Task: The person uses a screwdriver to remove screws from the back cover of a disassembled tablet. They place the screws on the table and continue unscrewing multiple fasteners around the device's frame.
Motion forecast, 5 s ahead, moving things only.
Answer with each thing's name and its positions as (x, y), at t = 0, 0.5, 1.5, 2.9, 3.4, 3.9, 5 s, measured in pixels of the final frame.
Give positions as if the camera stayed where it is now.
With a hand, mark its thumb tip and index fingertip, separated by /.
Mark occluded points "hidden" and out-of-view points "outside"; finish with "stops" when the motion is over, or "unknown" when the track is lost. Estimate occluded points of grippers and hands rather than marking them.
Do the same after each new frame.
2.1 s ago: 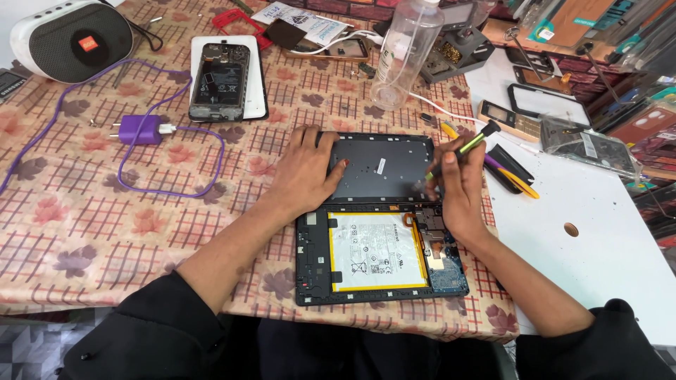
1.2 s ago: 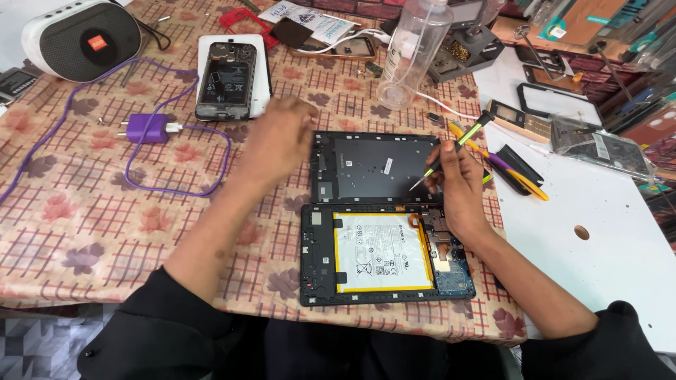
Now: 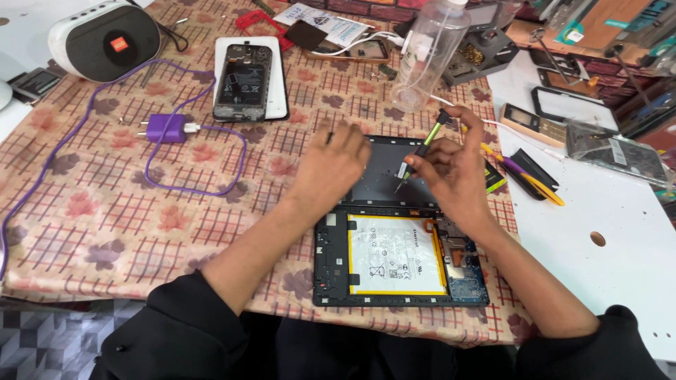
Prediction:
green and black precision screwdriver: (423, 150) (457, 143) hidden (439, 140) (439, 152) (457, 141) (448, 155)
left hand: (351, 159)/(359, 137) (376, 199)/(385, 188) (417, 172)/(419, 161) (361, 176)/(358, 150) (390, 190)/(398, 180) (405, 191)/(403, 184) (409, 206)/(401, 193)
right hand: (413, 160)/(448, 114) (446, 161)/(495, 113) (287, 358)/(275, 339) (431, 164)/(459, 106) (427, 174)/(465, 115) (444, 167)/(489, 105) (435, 178)/(481, 120)

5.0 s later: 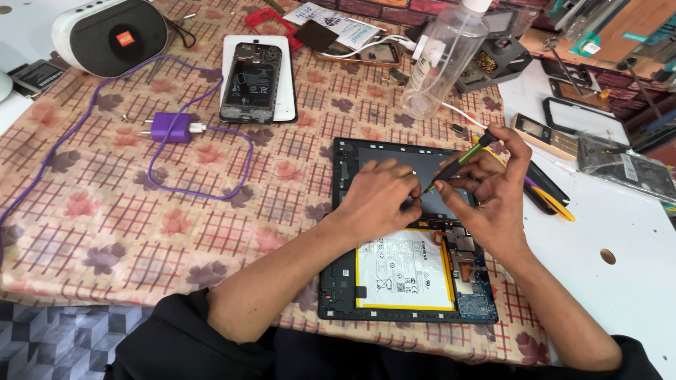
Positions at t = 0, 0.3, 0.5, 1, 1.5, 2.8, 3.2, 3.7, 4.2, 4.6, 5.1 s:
green and black precision screwdriver: (456, 165) (463, 166) (463, 169) (462, 169) (460, 168) (443, 178) (495, 172) (517, 187) (514, 186) stops
left hand: (414, 213)/(406, 200) (414, 210)/(408, 194) (415, 213)/(412, 194) (415, 219)/(409, 203) (411, 216)/(404, 208) (394, 206)/(393, 197) (415, 215)/(419, 204) (442, 266)/(445, 246) stops
right hand: (442, 187)/(493, 130) (448, 188)/(499, 128) (449, 189)/(500, 130) (448, 193)/(498, 134) (446, 189)/(498, 132) (433, 198)/(471, 145) (477, 195)/(537, 135) (498, 207)/(554, 151) (495, 206)/(548, 151) (497, 206)/(548, 151) (494, 205)/(543, 148)

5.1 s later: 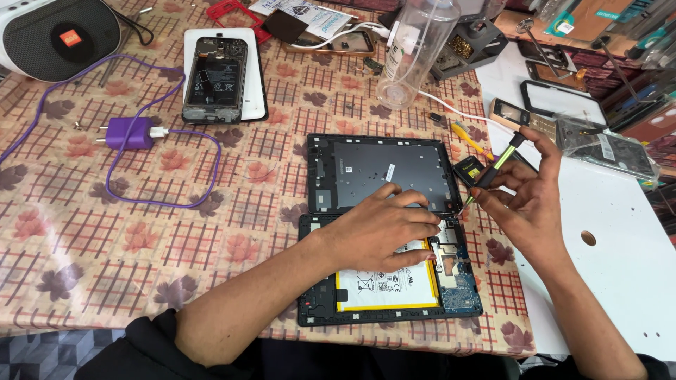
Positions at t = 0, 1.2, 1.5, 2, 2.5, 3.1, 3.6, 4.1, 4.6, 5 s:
green and black precision screwdriver: (493, 171) (495, 174) (495, 175) (490, 178) (491, 177) (492, 179) (496, 182) (492, 182) (501, 187) (494, 185)
left hand: (430, 259)/(430, 232) (447, 246)/(442, 217) (447, 248)/(437, 220) (449, 253)/(422, 226) (453, 257)/(422, 228) (451, 256)/(419, 228) (447, 252)/(425, 225) (445, 247)/(423, 225) (446, 246)/(424, 226) (447, 245)/(429, 222)
right hand: (477, 192)/(523, 132) (486, 195)/(527, 134) (487, 195)/(527, 136) (482, 202)/(523, 141) (482, 201)/(524, 141) (477, 201)/(525, 143) (485, 197)/(527, 155) (478, 196)/(524, 160) (476, 187)/(520, 152) (479, 197)/(522, 162)

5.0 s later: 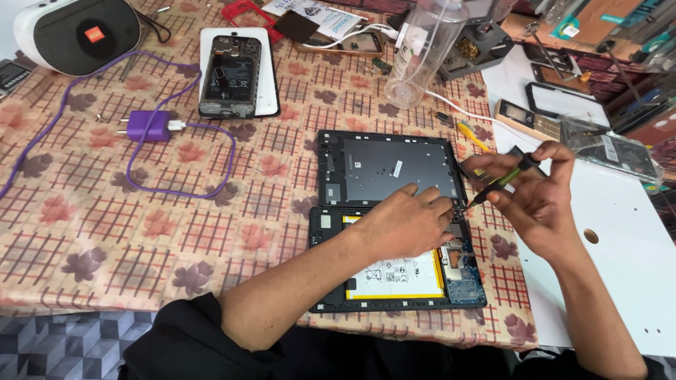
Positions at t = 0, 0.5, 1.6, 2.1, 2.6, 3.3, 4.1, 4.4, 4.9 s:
green and black precision screwdriver: (499, 184) (496, 183) (507, 176) (494, 132) (454, 141) (457, 146) (463, 143) (527, 202) (511, 238)
left hand: (451, 243)/(433, 220) (449, 242)/(432, 220) (445, 240)/(429, 226) (369, 157)/(372, 152) (384, 180)/(394, 173) (406, 198)/(410, 185) (418, 204)/(413, 189) (428, 224)/(429, 192) (422, 251)/(427, 239)
right hand: (483, 196)/(526, 162) (483, 188)/(530, 152) (497, 189)/(541, 151) (488, 142)/(539, 93) (451, 160)/(481, 109) (454, 153)/(497, 106) (455, 155)/(505, 110) (514, 221)/(581, 176) (503, 254)/(559, 212)

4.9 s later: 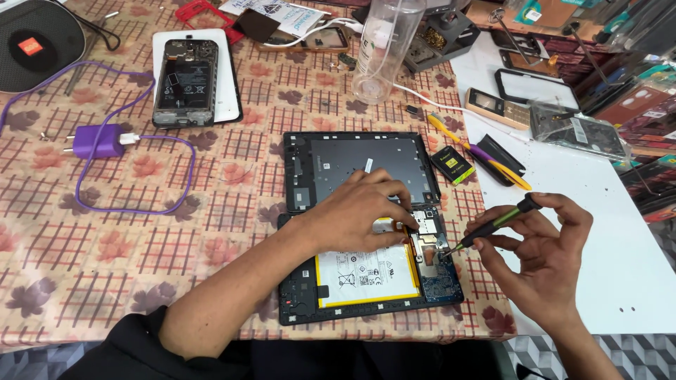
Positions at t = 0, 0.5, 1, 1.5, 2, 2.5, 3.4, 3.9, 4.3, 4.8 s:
left hand: (403, 246)/(408, 234) (402, 246)/(409, 231) (423, 296)/(438, 262) (425, 288)/(433, 260) (429, 292)/(435, 256) (428, 293)/(434, 258) (429, 291)/(433, 257) (426, 280)/(419, 256) (424, 275)/(421, 253) (421, 274)/(419, 250)
right hand: (482, 243)/(533, 199) (481, 242)/(531, 194) (487, 242)/(535, 196) (488, 243)/(541, 204) (488, 249)/(541, 208) (486, 251)/(538, 209) (485, 251)/(536, 211) (471, 238)/(525, 209) (473, 242)/(494, 206) (466, 241)/(512, 211)

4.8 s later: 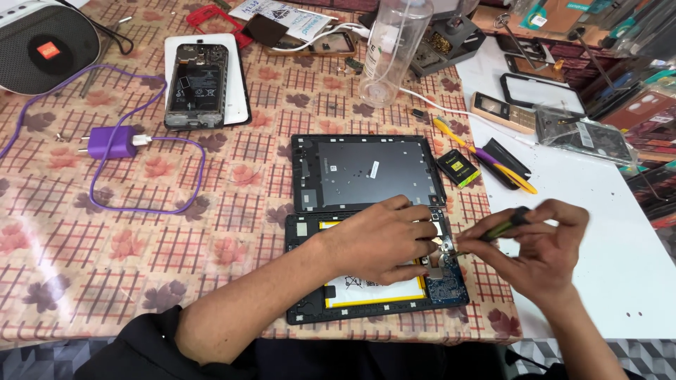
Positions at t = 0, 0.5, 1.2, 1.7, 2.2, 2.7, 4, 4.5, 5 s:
green and black precision screwdriver: (491, 233) (485, 229) (435, 124) (405, 135) (417, 132) (423, 132) (429, 133) stops
left hand: (426, 276)/(424, 253) (425, 272)/(425, 251) (324, 155)/(339, 143) (346, 167)/(359, 162) (371, 181)/(372, 173) (378, 175)/(378, 169) (383, 175)/(381, 169) (380, 176)/(377, 169) (381, 180)/(382, 164)
right hand: (471, 244)/(518, 215) (468, 249)/(464, 233) (426, 129)/(469, 84) (399, 155)/(432, 103) (409, 150)/(452, 96) (418, 148)/(464, 95) (422, 151)/(475, 108) (417, 155)/(468, 109) (418, 154)/(471, 107)

